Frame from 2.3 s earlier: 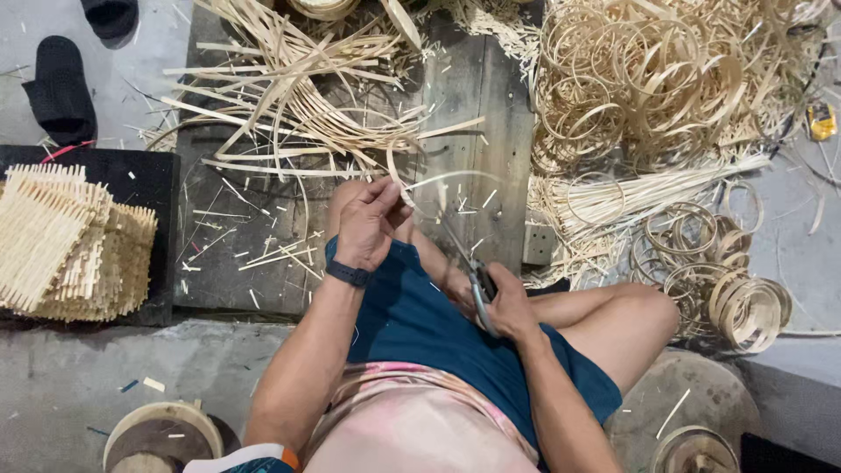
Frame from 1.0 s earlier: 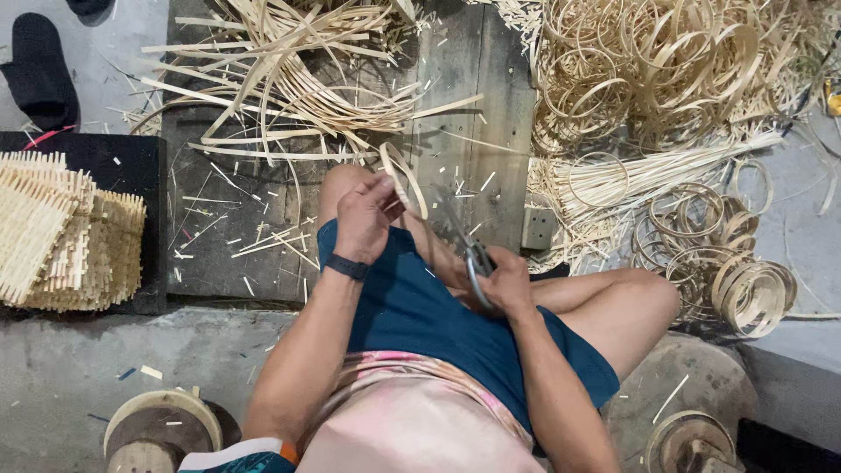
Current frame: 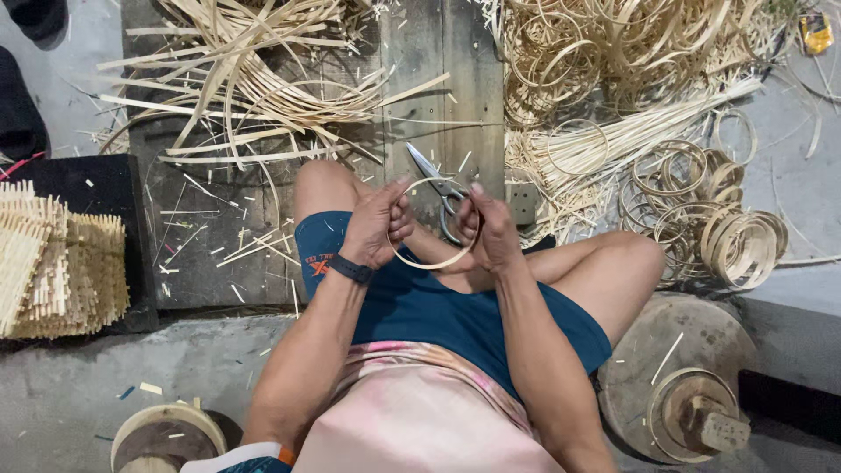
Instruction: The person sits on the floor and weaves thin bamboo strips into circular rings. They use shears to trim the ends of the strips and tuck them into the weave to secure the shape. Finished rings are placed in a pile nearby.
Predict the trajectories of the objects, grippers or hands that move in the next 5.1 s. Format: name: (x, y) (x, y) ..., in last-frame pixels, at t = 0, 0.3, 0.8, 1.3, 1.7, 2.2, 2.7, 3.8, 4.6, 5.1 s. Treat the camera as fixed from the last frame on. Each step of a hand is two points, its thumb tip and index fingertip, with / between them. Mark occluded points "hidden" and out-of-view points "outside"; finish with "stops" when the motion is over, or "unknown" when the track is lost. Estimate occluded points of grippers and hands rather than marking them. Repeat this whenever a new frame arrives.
bamboo ring: (432, 223) (430, 243) (452, 263) (465, 231) hidden hidden hidden hidden hidden hidden
curved bamboo strip: hidden hidden hidden hidden hidden (397, 85) (481, 179) (416, 218) hidden hidden
left hand: (404, 179)/(402, 200) (412, 169)/(436, 214) (428, 172)/(429, 225) (436, 170)/(439, 178) (398, 132)/(399, 96) (394, 81)/(393, 75) (442, 167)/(444, 145) (315, 164)/(327, 177) (336, 160)/(324, 123) (327, 144)/(325, 141)
right hand: (475, 186)/(467, 205) (433, 224)/(437, 201) (443, 231)/(442, 219) (488, 189)/(491, 181) (574, 139)/(568, 139) (485, 208)/(485, 210) (534, 165)/(509, 168) (513, 129)/(501, 155) (701, 158)/(679, 157) (556, 199)/(550, 209)

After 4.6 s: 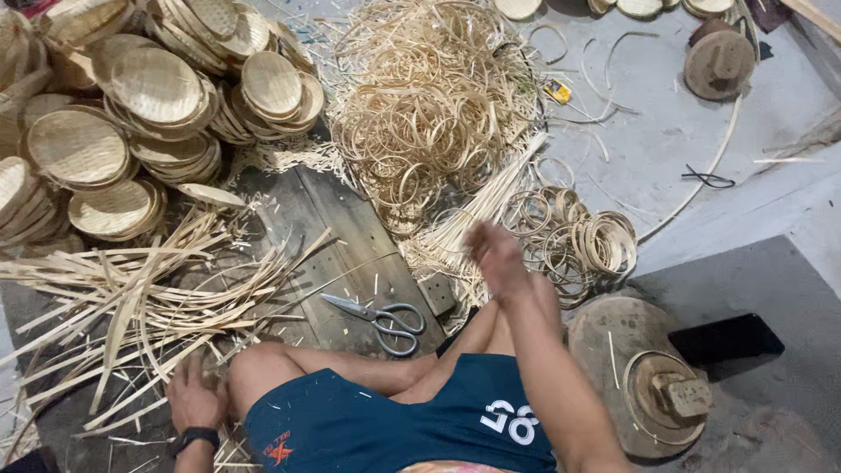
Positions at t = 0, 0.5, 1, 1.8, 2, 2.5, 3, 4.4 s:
flat bamboo strip: (147, 410) (142, 410) (249, 436) (301, 409) (248, 443) (253, 433) (231, 440) (230, 432)
left hand: (224, 376)/(198, 349) (206, 368)/(204, 366) (307, 421)/(309, 406) outside outside (213, 427)/(219, 440) (220, 428)/(226, 436) (207, 460)/(229, 462)
right hand: (487, 226)/(476, 231) (430, 297)/(431, 307) (390, 319)/(379, 312) (386, 302)/(371, 289) (328, 325)/(309, 341) (259, 369)/(269, 369) (275, 402)/(229, 418) (282, 344)/(278, 337)

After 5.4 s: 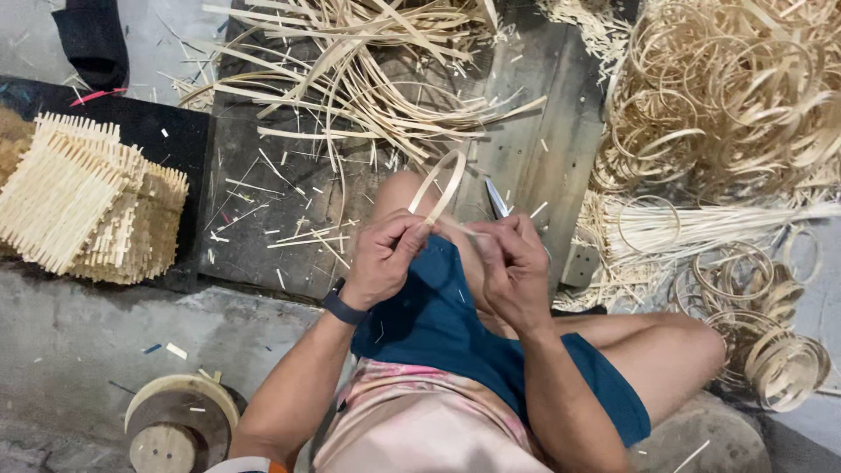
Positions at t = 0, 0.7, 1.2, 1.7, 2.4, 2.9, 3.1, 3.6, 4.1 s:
thin bamboo tying strip: (460, 229) (472, 249) (504, 209) (521, 223) (542, 240) (591, 336) hidden hidden hidden
flat bamboo strip: (438, 191) (473, 214) (483, 225) (552, 242) (529, 269) (568, 311) (531, 252) (518, 216) (507, 201)
left hand: (422, 226)/(434, 229) (450, 246)/(458, 253) (475, 260)/(480, 255) (503, 259)/(509, 264) (521, 290)/(520, 281) (525, 312)/(533, 315) (492, 261)/(495, 263) (471, 211)/(478, 219) (479, 226)/(489, 219)
right hand: (480, 232)/(472, 223) (491, 258)/(490, 256) (524, 258)/(531, 241) (536, 244)/(526, 255) (530, 285)/(529, 275) (521, 230)/(516, 230) (497, 245)/(498, 245) (522, 274)/(517, 274) (512, 283)/(521, 275)

